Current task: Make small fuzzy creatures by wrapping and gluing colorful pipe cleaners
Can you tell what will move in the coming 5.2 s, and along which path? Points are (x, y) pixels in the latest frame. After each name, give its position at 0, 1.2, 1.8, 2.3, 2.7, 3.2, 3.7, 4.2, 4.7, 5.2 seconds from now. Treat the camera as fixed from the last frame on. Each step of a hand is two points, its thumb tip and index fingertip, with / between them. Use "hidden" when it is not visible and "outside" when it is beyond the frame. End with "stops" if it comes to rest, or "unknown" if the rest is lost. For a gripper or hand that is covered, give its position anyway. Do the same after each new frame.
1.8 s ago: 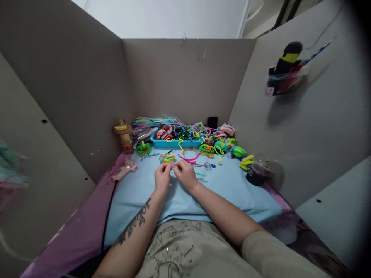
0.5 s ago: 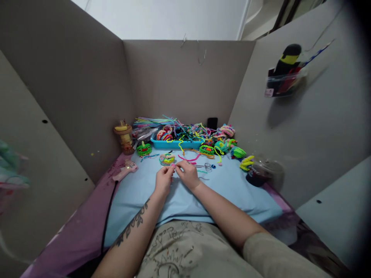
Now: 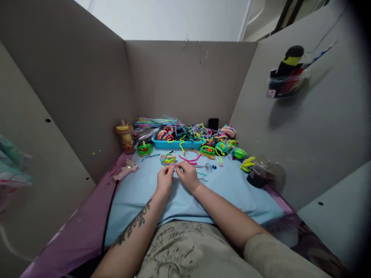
teal pipe cleaner: (181, 170) (181, 169) (182, 173) (180, 172) (180, 172) (179, 173) (176, 169) (174, 170) stops
small pink pipe cleaner piece: (174, 165) (174, 167) (174, 173) (174, 171) (174, 173) (172, 173) (171, 169) stops
left hand: (174, 164)/(174, 171) (174, 169)/(174, 167) (172, 174)/(173, 175) (172, 171)/(173, 171) (175, 173)/(172, 175) (174, 173)/(170, 175) (170, 169)/(171, 170) (171, 170)/(172, 174) (169, 169)/(170, 173) (169, 168)/(170, 170)
right hand: (177, 167)/(175, 169) (177, 168)/(177, 170) (176, 173)/(175, 174) (174, 172)/(173, 173) (175, 174)/(174, 175) (174, 176)/(174, 177) (173, 171)/(175, 174) stops

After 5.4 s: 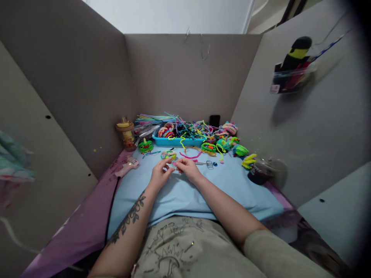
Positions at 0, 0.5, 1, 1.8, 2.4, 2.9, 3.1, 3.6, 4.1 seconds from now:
teal pipe cleaner: (173, 163) (175, 165) (174, 164) (174, 164) (178, 166) (178, 167) (180, 167) (176, 165) (175, 164)
left hand: (173, 168)/(173, 160) (173, 168)/(174, 164) (172, 166)/(173, 166) (172, 166)/(172, 171) (171, 164)/(170, 170) (172, 166)/(171, 172) (171, 167)/(171, 172) (173, 168)/(174, 171) (173, 169)/(174, 168)

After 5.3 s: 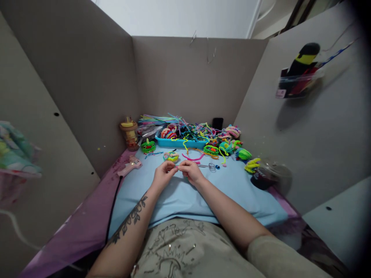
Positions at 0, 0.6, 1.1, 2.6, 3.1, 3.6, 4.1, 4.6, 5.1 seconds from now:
teal pipe cleaner: (179, 164) (181, 164) (180, 163) (188, 175) (188, 170) stops
right hand: (177, 167)/(180, 168) (180, 164)/(183, 166) (180, 164)/(181, 165) (210, 167)/(207, 167) (208, 168)/(206, 167) (211, 156)/(211, 158) (211, 172)/(205, 166) (217, 167)/(214, 167) (213, 165)/(213, 167)

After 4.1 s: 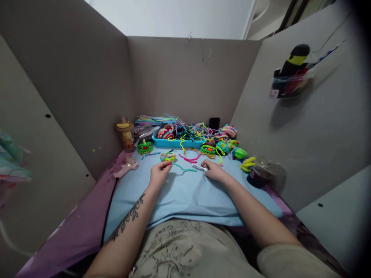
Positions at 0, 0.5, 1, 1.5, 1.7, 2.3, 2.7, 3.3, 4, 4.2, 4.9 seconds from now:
small metal scissors: (202, 168) (207, 167) (208, 162) (181, 176) (181, 175) (183, 175) stops
teal pipe cleaner: (185, 170) (185, 170) (185, 170) (187, 167) (186, 167) (186, 168) (185, 166) (185, 167) (181, 162) (181, 163) (177, 170)
right hand: (208, 172)/(202, 167) (214, 167)/(211, 167) (210, 165)/(210, 167) (178, 175)/(177, 192) (176, 175)/(180, 189) (179, 179)/(184, 189) (179, 177)/(187, 185) (178, 176)/(182, 185) (183, 172)/(185, 184) (183, 173)/(186, 183) (183, 184)/(178, 183)

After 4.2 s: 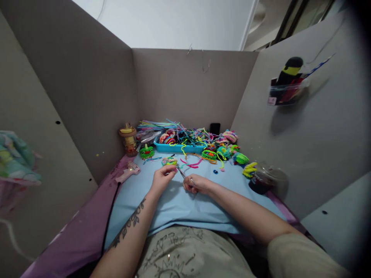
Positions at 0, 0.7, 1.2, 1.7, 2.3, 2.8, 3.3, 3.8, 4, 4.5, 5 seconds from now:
small metal scissors: (185, 178) (185, 177) (206, 165) (213, 164) (206, 165) stops
teal pipe cleaner: (183, 168) (179, 175) (172, 168) (172, 167) (172, 167) (175, 164) (186, 165) (198, 167) stops
small pink pipe cleaner piece: (177, 168) (176, 167) (168, 162) (167, 162) (167, 163) (171, 165) (172, 166) (176, 167) stops
left hand: (176, 171)/(176, 168) (176, 172)/(176, 168) (169, 166)/(167, 162) (169, 166)/(168, 163) (169, 166)/(167, 162) (172, 168)/(171, 165) (174, 168)/(173, 165) (175, 170)/(175, 167) stops
right hand: (185, 178)/(187, 189) (185, 189)/(180, 188) (201, 165)/(202, 171) (210, 163)/(209, 167) (206, 167)/(204, 165) (179, 170)/(175, 170) (191, 165)/(190, 166) (176, 169)/(177, 172) (176, 169)/(177, 171) (178, 171)/(178, 174) (179, 169)/(177, 169)

